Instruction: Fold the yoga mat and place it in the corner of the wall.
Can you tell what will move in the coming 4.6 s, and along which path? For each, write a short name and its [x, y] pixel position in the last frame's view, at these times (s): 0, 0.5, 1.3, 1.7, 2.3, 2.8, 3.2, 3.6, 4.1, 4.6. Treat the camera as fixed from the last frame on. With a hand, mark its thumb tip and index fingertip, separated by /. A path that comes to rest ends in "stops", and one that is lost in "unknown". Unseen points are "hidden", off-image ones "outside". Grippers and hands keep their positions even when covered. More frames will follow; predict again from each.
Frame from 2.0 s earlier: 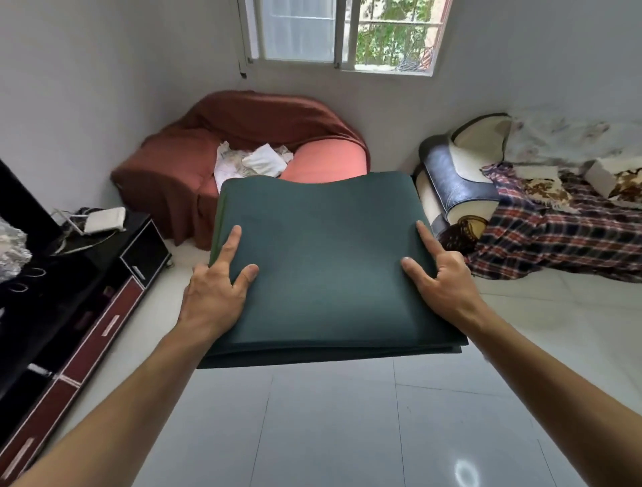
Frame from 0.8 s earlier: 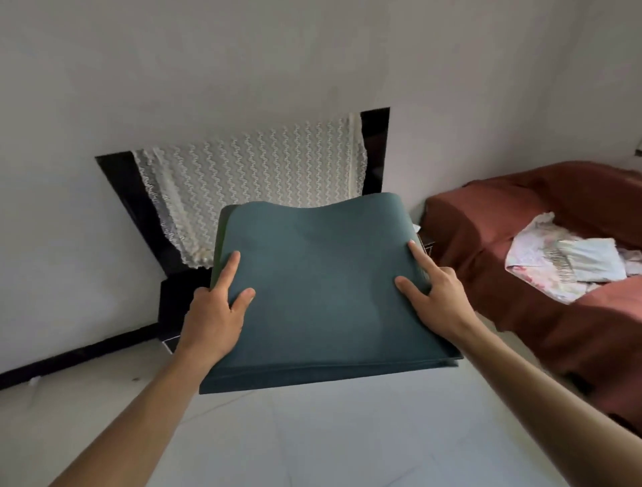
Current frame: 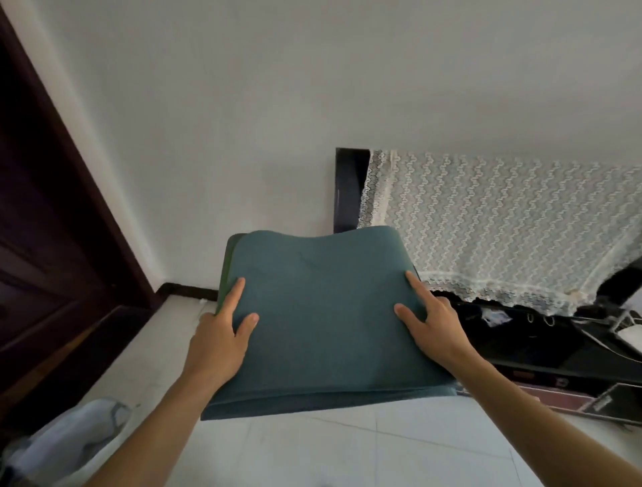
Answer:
folded dark green yoga mat: [323, 319] [257, 238] [223, 218] [229, 214] [242, 257] [255, 297] [265, 323] [274, 331] [277, 333] [279, 334]
left hand: [254, 309]/[241, 273] [200, 232]/[185, 205] [180, 209]/[173, 192] [193, 202]/[188, 187] [214, 244]/[212, 232] [231, 284]/[230, 273] [242, 311]/[241, 299] [254, 321]/[253, 308] [258, 320]/[258, 314] [257, 291]/[256, 287]
right hand: [398, 301]/[409, 267] [310, 222]/[317, 200] [258, 203]/[271, 187] [260, 204]/[271, 192] [265, 244]/[276, 235] [275, 289]/[286, 281] [282, 316]/[293, 308] [290, 329]/[300, 318] [290, 326]/[300, 320] [281, 299]/[290, 296]

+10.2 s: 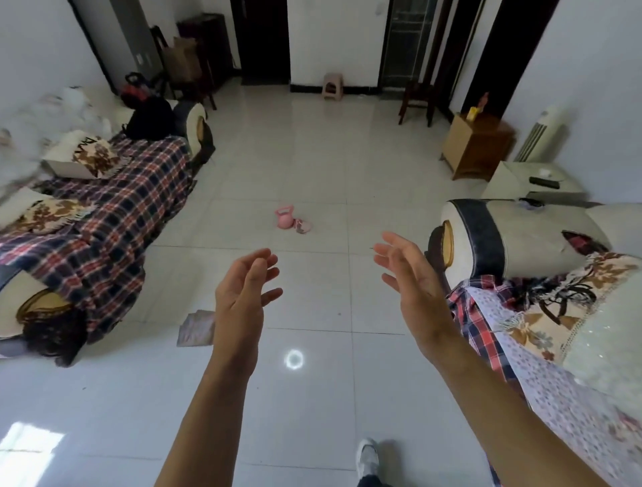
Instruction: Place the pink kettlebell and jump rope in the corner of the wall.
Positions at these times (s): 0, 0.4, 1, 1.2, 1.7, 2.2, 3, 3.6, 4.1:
left hand: [259, 262]/[271, 253] [307, 168]/[315, 164] [323, 117]/[328, 116] [319, 107]/[323, 107] [316, 94]/[319, 95] [305, 87]/[307, 88] [261, 128]/[261, 132] [269, 179]/[269, 181] [274, 201]/[275, 202]
right hand: [396, 250]/[380, 230] [409, 157]/[394, 157] [392, 106]/[383, 109] [377, 90]/[370, 97] [356, 86]/[350, 91] [335, 76]/[329, 81] [277, 115]/[275, 122] [280, 174]/[278, 176] [285, 199]/[285, 200]

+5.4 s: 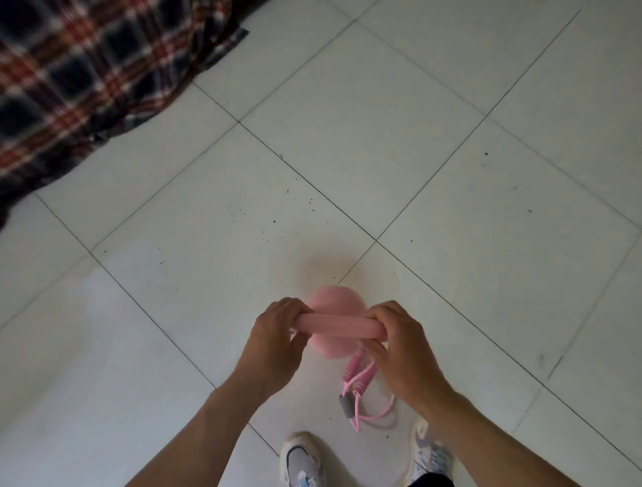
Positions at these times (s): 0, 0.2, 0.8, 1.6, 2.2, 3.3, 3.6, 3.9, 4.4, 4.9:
pink kettlebell: [336, 322] [331, 292] [345, 129] hidden hidden hidden hidden hidden hidden hidden
left hand: [305, 332]/[313, 321] [294, 296]/[301, 286] unknown
right hand: [360, 335]/[363, 326] [377, 303]/[376, 294] unknown

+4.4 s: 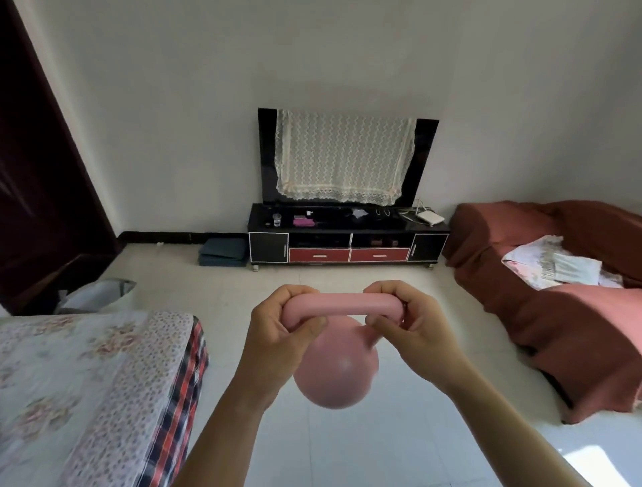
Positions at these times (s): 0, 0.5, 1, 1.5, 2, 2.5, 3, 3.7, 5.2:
pink kettlebell: [336, 353] [269, 246] [253, 179] [214, 149] [200, 140] [179, 134] [158, 140] [168, 156] [190, 234]
left hand: [326, 318]/[320, 296] [261, 230]/[260, 220] [242, 173]/[239, 165] [209, 148]/[207, 141] [193, 138]/[191, 133] [170, 134]/[169, 129] [154, 143]/[152, 135] [164, 158]/[163, 154] [187, 233]/[188, 232]
right hand: [371, 320]/[366, 299] [291, 235]/[287, 217] [262, 175]/[260, 159] [229, 152]/[223, 138] [209, 142]/[204, 130] [187, 134]/[182, 125] [169, 141]/[164, 136] [175, 158]/[172, 153] [195, 235]/[196, 233]

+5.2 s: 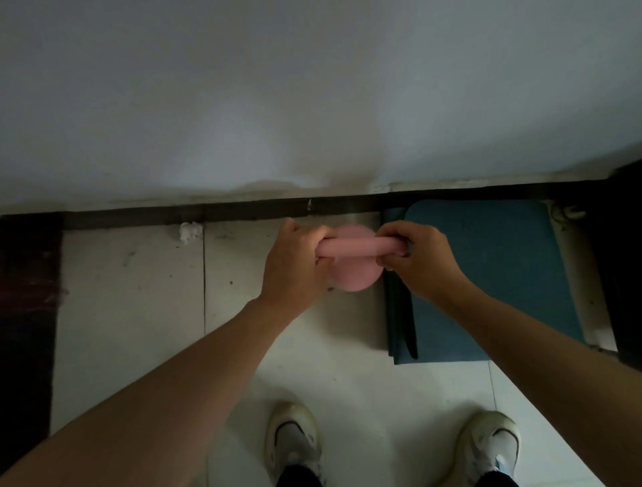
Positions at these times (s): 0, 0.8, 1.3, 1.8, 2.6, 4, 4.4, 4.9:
pink kettlebell: [353, 257] [349, 244] [397, 231] [397, 231] hidden hidden hidden hidden
left hand: [332, 252]/[333, 238] [342, 238]/[325, 211] outside unknown
right hand: [382, 264]/[377, 242] [377, 236]/[384, 213] outside unknown

